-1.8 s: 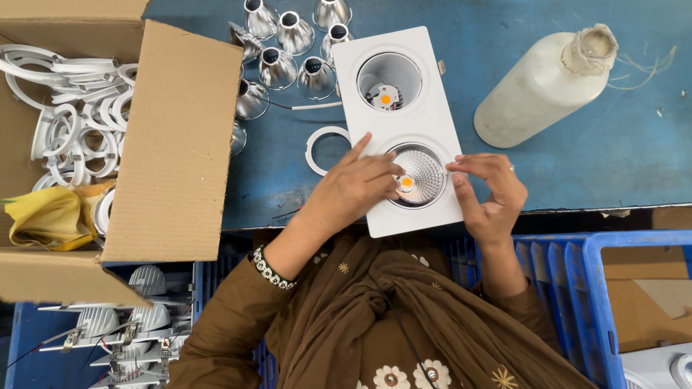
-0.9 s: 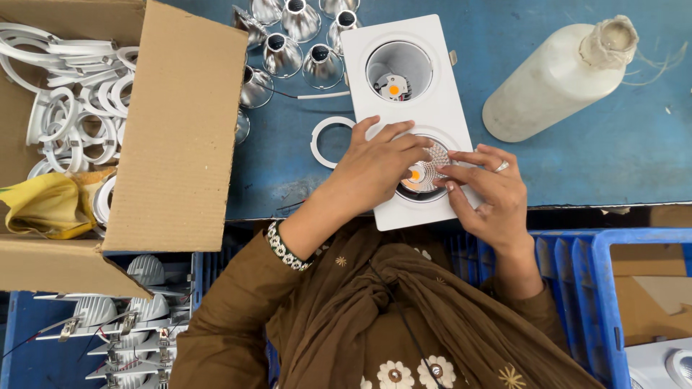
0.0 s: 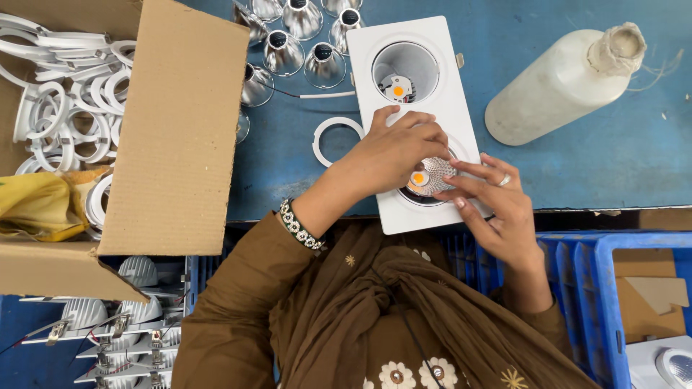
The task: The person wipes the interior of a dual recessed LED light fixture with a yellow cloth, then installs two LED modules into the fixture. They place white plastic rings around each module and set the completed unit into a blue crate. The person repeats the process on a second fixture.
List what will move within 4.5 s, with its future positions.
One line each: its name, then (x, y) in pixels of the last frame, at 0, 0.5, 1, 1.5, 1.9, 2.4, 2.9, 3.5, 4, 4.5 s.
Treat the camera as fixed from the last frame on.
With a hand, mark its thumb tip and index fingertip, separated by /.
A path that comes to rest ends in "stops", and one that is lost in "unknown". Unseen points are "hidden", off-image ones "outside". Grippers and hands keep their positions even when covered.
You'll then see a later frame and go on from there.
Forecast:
white dual LED light fixture: (414, 124) (423, 122) (422, 122) (418, 125) (418, 118) (411, 131) (427, 141) stops
silver reflector cup: (241, 126) (241, 126) (241, 126) (241, 126) (241, 126) (241, 126) (256, 140) (276, 158) (355, 190) (288, 172)
left hand: (411, 166)/(442, 159) (423, 175)/(455, 164) (412, 132)/(410, 91) (425, 166)/(418, 104) (435, 155)/(417, 102) (404, 117)/(403, 85) (287, 126)/(256, 88) (297, 174)/(258, 148) (362, 162)/(354, 177) (284, 157)/(270, 144)
right hand: (461, 196)/(450, 181) (500, 177)/(497, 161) (447, 215)/(460, 191) (436, 223)/(425, 203) (437, 219)/(417, 205) (435, 251)/(438, 225) (533, 238)/(504, 224) (513, 184)/(525, 162) (513, 190)/(539, 164) (491, 154)/(500, 124)

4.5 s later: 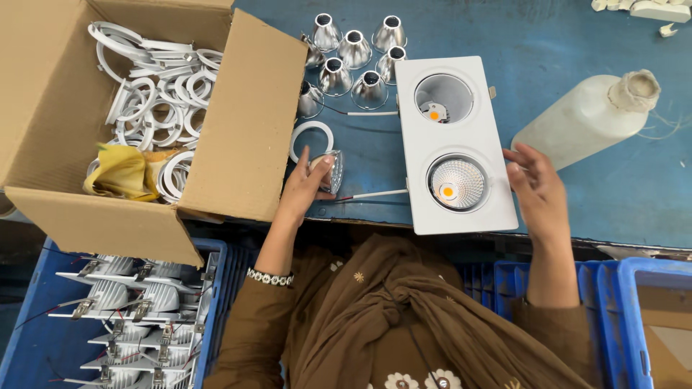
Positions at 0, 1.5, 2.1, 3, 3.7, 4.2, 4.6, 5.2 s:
white dual LED light fixture: (453, 143) (475, 156) (469, 152) (469, 144) (463, 137) (464, 136) (464, 139) (461, 145)
silver reflector cup: (456, 183) (477, 206) (474, 200) (476, 193) (472, 182) (473, 182) (472, 186) (466, 193)
silver reflector cup: (330, 172) (466, 108) (464, 104) (462, 93) (447, 101) (450, 101) (448, 103) (448, 108)
left hand: (328, 159)/(313, 150) (445, 140)/(442, 122) (443, 133)/(452, 123) (452, 130)/(457, 122) (444, 83)/(439, 72) (448, 99)/(443, 71) (450, 101)/(432, 77) (465, 102)/(428, 88)
right hand: (510, 162)/(519, 139) (492, 183)/(489, 162) (492, 179)/(489, 161) (493, 174)/(492, 152) (463, 152)/(463, 120) (460, 154)/(459, 121) (458, 157)/(456, 130) (454, 156)/(444, 130)

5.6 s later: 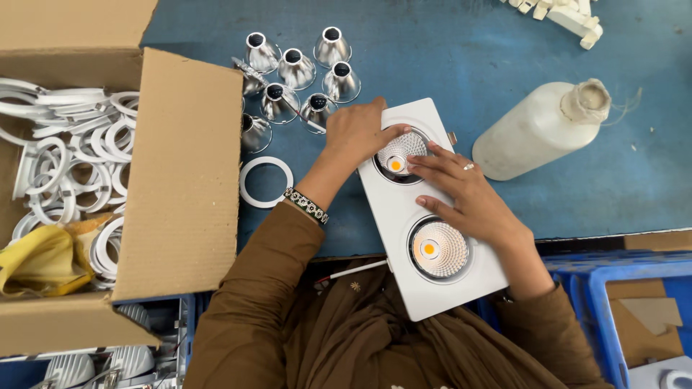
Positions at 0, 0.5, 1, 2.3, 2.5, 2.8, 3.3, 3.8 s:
white dual LED light fixture: (424, 205) (423, 212) (423, 212) (389, 171) (389, 172) (392, 172) (389, 170) (396, 182)
silver reflector cup: (439, 249) (442, 257) (449, 255) (435, 185) (435, 186) (439, 186) (433, 180) (443, 197)
silver reflector cup: (402, 153) (399, 162) (395, 166) (350, 160) (351, 159) (353, 159) (350, 162) (352, 164)
left hand: (415, 131)/(379, 117) (401, 140)/(372, 122) (391, 143)/(366, 131) (344, 140)/(318, 128) (345, 141)/(332, 110) (347, 144)/(339, 115) stops
right hand: (419, 202)/(410, 171) (424, 220)/(416, 170) (474, 234)/(482, 196) (357, 233)/(362, 174) (363, 228)/(358, 174) (380, 228)/(360, 177) (378, 233)/(355, 183) (373, 233)/(341, 193)

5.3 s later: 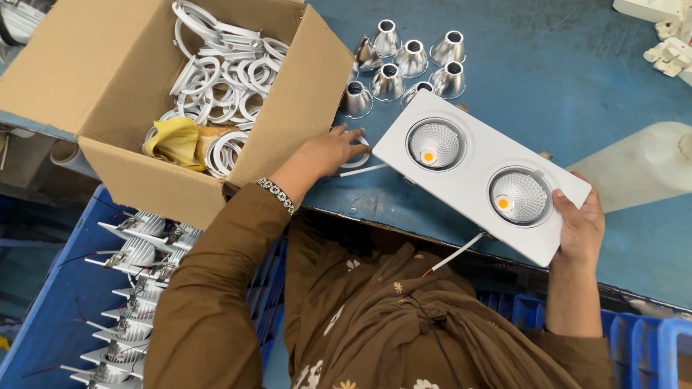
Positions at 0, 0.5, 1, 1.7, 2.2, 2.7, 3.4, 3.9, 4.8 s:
white dual LED light fixture: (479, 173) (475, 174) (474, 170) (479, 174) (464, 183) (462, 178) (465, 164) (464, 170) (460, 177)
silver reflector cup: (519, 197) (514, 197) (514, 192) (515, 205) (497, 219) (487, 216) (491, 201) (493, 202) (466, 216)
silver reflector cup: (436, 144) (433, 146) (430, 143) (441, 140) (430, 143) (431, 137) (437, 124) (440, 129) (452, 129)
white plastic ring: (350, 150) (363, 153) (361, 150) (401, 194) (489, 166) (492, 165) (494, 196) (495, 197) (472, 216)
left hand: (333, 169)/(374, 147) (361, 157)/(356, 120) (378, 167)/(358, 135) (419, 250)/(398, 148) (510, 206)/(491, 130) (507, 202)/(493, 129) (498, 234)/(509, 165) (500, 237)/(510, 163) (463, 261)/(493, 183)
right hand: (556, 189)/(569, 171) (553, 189)/(566, 170) (552, 186)/(559, 170) (558, 208)/(552, 189) (568, 194)/(562, 175) (525, 188)/(516, 193) (462, 119)/(455, 130) (467, 128)/(457, 139) (495, 202)/(480, 201)

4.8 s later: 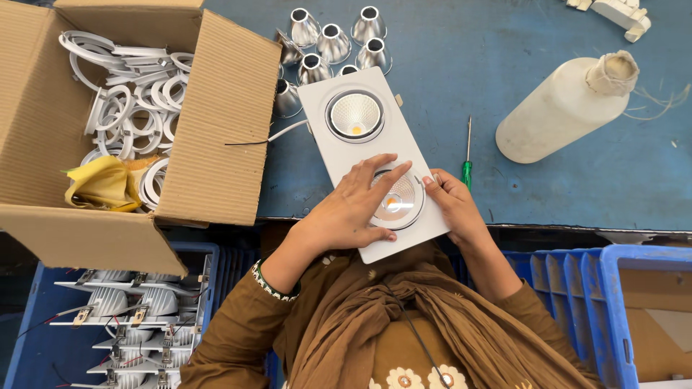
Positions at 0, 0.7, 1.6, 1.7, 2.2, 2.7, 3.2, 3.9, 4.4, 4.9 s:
white dual LED light fixture: (373, 162) (370, 160) (369, 160) (371, 160) (371, 160) (372, 158) (369, 163) (370, 175) (367, 174) (364, 173)
silver reflector cup: (394, 199) (387, 197) (384, 198) (386, 198) (389, 197) (390, 198) (390, 203) (390, 209) (388, 211) (384, 210)
white plastic ring: (393, 199) (387, 196) (386, 197) (387, 197) (388, 197) (389, 197) (389, 202) (390, 208) stops
left hand: (394, 244)/(407, 162) (402, 235)/(378, 156) (398, 237)/(380, 159) (396, 239)/(379, 160) (411, 237)/(392, 159) (406, 236)/(406, 169) (444, 209)/(412, 148) (356, 184)/(359, 172) (343, 177)/(355, 163) (342, 174)/(354, 163)
right hand: (426, 179)/(415, 180) (422, 181)/(414, 166) (420, 181)/(413, 166) (420, 183)/(414, 166) (421, 182)/(415, 166) (421, 183)/(415, 167) (452, 172)/(415, 171) (429, 191)/(419, 179) (374, 221)/(409, 135) (348, 248)/(377, 123)

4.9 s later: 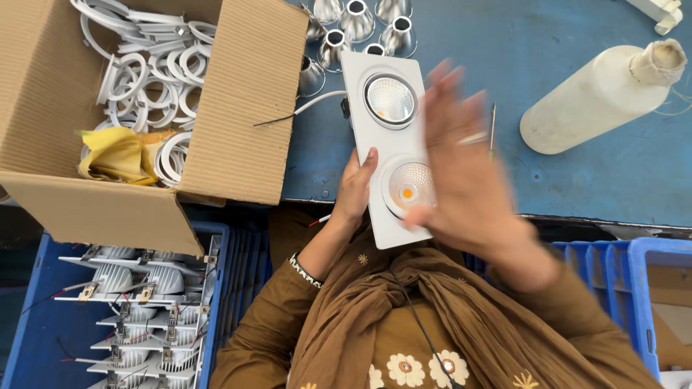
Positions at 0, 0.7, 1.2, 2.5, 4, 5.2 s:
white dual LED light fixture: (398, 148) (417, 174) (414, 146) (416, 144) (446, 172) (436, 170)
silver reflector cup: (412, 189) (429, 214) (434, 185) (446, 174) (490, 194) (479, 192)
silver reflector cup: (390, 99) (403, 121) (393, 95) (385, 97) (405, 134) (396, 132)
white plastic ring: (412, 190) (429, 215) (435, 185) (446, 174) (491, 195) (479, 193)
white plastic ring: hidden hidden hidden hidden (202, 146) (203, 99)
left hand: (372, 150)/(382, 140) (380, 182)/(390, 164) (385, 161)/(393, 144) (371, 57)/(361, 68) (183, 157)/(173, 153) (207, 121)/(174, 94)
right hand: (394, 217)/(433, 89) (440, 136)/(426, 141) (418, 91)/(419, 103) (421, 85)/(412, 97) (501, 185)/(498, 177) (487, 183)/(486, 181)

